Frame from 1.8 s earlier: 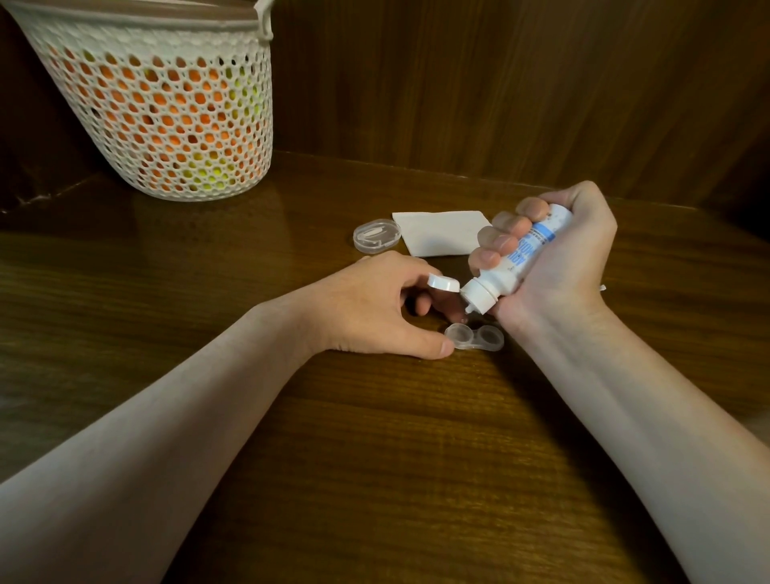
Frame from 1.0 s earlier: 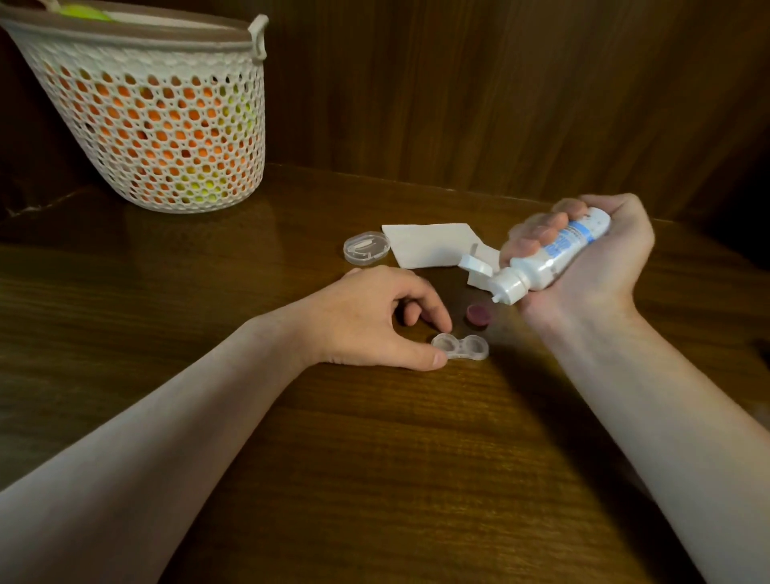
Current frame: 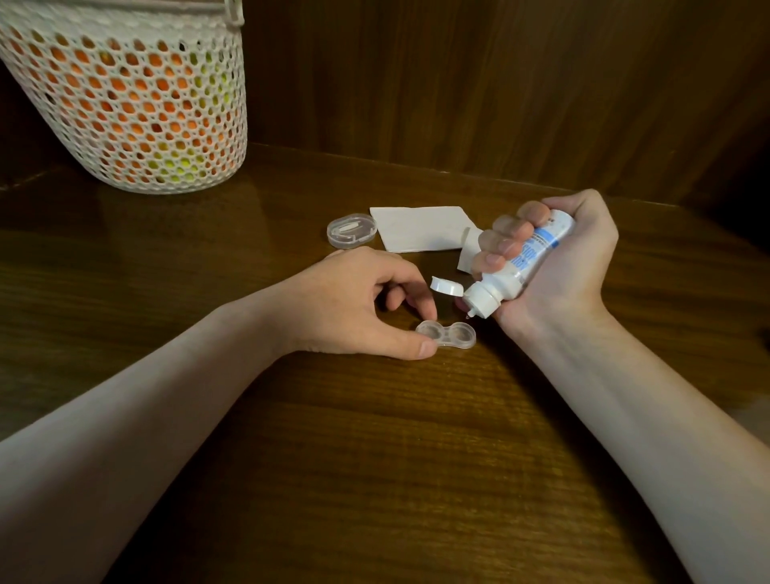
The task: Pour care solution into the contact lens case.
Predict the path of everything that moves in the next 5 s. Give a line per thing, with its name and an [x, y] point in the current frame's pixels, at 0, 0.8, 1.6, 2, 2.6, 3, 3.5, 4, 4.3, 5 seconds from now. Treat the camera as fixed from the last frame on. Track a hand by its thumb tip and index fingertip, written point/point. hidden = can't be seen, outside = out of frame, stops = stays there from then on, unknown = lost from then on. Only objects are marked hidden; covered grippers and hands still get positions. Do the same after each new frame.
white solution bottle with flip cap: [521, 261] [522, 259] [522, 259] [520, 258] [520, 259] [517, 262] [503, 228] [481, 247] stops
left hand: [432, 346]/[433, 320] [432, 346]/[432, 321] [432, 346]/[431, 323] [431, 346]/[432, 321] [431, 348]/[431, 323] [431, 346]/[432, 321] [437, 346]/[432, 322] [432, 345]/[414, 323] stops
right hand: [544, 201]/[539, 223] [535, 199]/[539, 223] [537, 198]/[540, 222] [535, 199]/[539, 222] [535, 199]/[538, 224] [530, 203]/[532, 224] [518, 161]/[518, 184] [491, 185]/[491, 209] stops

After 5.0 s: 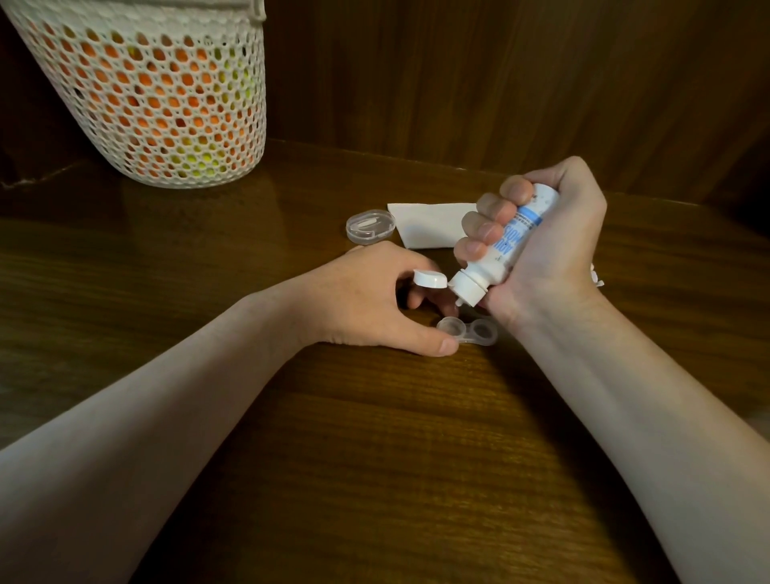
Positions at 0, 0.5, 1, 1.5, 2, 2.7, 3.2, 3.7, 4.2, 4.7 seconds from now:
white solution bottle with flip cap: [505, 243] [506, 242] [508, 242] [508, 241] [508, 242] [575, 241] [542, 251] stops
left hand: [450, 341]/[431, 318] [450, 341]/[433, 319] [450, 343]/[431, 320] [451, 341]/[438, 321] [451, 341]/[437, 320] [452, 341]/[455, 312] stops
right hand: [516, 176]/[518, 202] [519, 177]/[521, 203] [519, 175]/[519, 200] [520, 175]/[522, 201] [518, 176]/[520, 202] [598, 176]/[607, 201] [555, 189]/[560, 211] stops

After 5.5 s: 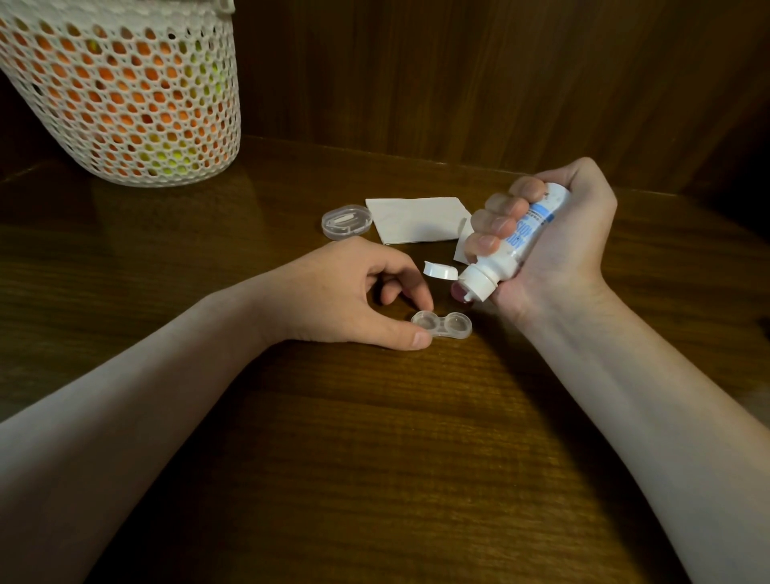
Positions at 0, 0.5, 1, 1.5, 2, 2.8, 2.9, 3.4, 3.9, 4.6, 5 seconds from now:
white solution bottle with flip cap: [516, 241] [516, 239] [517, 238] [508, 242] [485, 246] [488, 240] stops
left hand: [425, 337]/[428, 311] [423, 337]/[426, 312] [423, 338]/[427, 311] [425, 337]/[427, 311] [426, 336]/[403, 312] stops
right hand: [528, 176]/[533, 200] [528, 178]/[532, 199] [529, 176]/[532, 200] [526, 179]/[522, 200] [502, 174]/[496, 203] [503, 174]/[506, 201] stops

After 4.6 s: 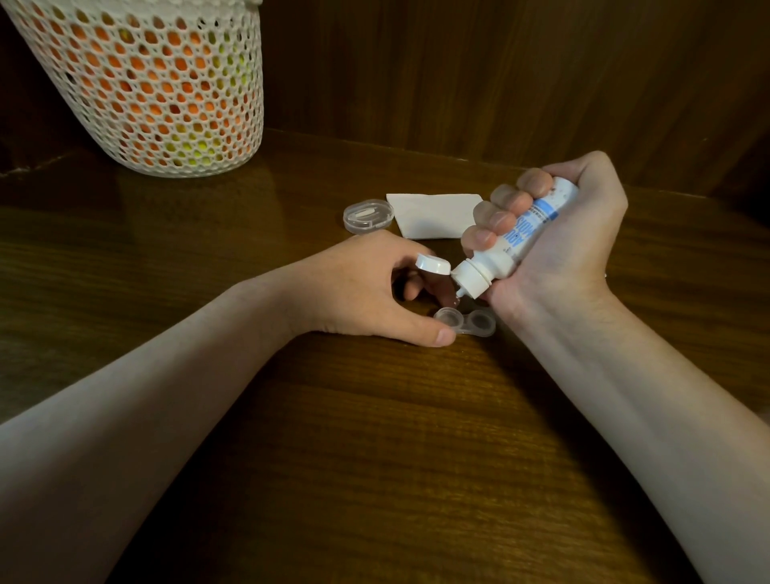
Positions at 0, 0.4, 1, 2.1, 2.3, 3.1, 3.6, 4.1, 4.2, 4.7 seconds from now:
white solution bottle with flip cap: [516, 236] [515, 236] [515, 236] [556, 237] [552, 237] stops
left hand: [447, 330]/[420, 310] [446, 331]/[421, 309] [447, 332]/[421, 310] [447, 334]/[450, 307] stops
right hand: [534, 169]/[539, 194] [531, 170]/[538, 195] [531, 170]/[535, 196] [575, 172]/[577, 197] [572, 171]/[569, 197] [567, 172]/[570, 198] stops

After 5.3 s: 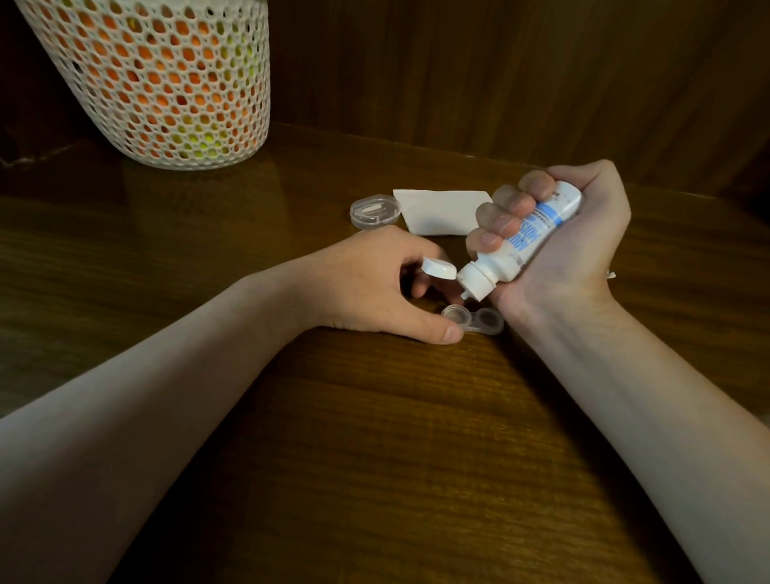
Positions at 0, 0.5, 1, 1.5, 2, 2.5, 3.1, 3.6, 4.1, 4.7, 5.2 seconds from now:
white solution bottle with flip cap: [521, 240] [528, 235] [527, 235] [528, 234] [529, 233] [528, 234] [544, 225] [527, 206] [468, 168] [443, 169] [455, 172]
left hand: [458, 330]/[424, 307] [458, 330]/[430, 308] [459, 330]/[431, 307] [465, 329]/[446, 307] [468, 329]/[445, 307] [463, 328]/[438, 307] [463, 322]/[460, 274] [472, 244]/[456, 164] [439, 179]/[407, 104] [405, 147]/[396, 96] [420, 157]/[412, 96]
right hand: [547, 172]/[539, 198] [548, 168]/[550, 196] [548, 168]/[550, 196] [549, 166]/[552, 195] [549, 169]/[553, 198] [537, 168]/[557, 190] [584, 155]/[566, 186] [628, 122]/[552, 151] [515, 130]/[485, 168] [437, 186]/[423, 171] [435, 189]/[429, 161]

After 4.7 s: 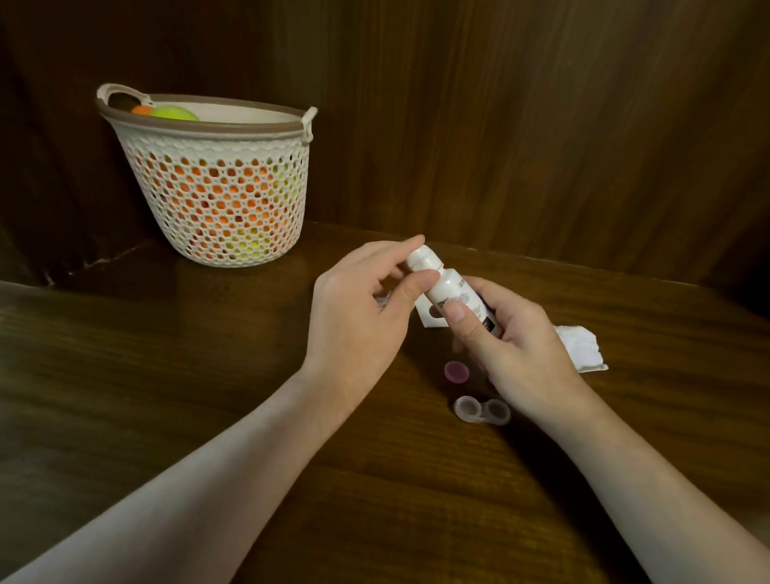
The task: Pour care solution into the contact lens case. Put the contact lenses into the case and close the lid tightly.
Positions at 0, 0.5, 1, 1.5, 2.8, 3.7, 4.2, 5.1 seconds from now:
white solution bottle with flip cap: [454, 293] [463, 296] [625, 298] [686, 379] [710, 390] stops
pink lens case cap: [497, 377] [497, 377] [497, 377] [497, 377] hidden [489, 329] [491, 343] [501, 397]
left hand: [422, 270]/[414, 232] [434, 279]/[427, 234] [480, 344]/[494, 334] [505, 385]/[504, 377] [461, 365]/[473, 364] [476, 328]/[489, 329] [489, 339]/[488, 346] [485, 414]/[472, 383]
right hand: [448, 301]/[436, 285] [447, 304]/[441, 277] [587, 298]/[622, 276] [635, 365]/[698, 356] [495, 372]/[485, 342] [500, 345]/[508, 297] [490, 364]/[491, 321] [511, 409]/[497, 368]

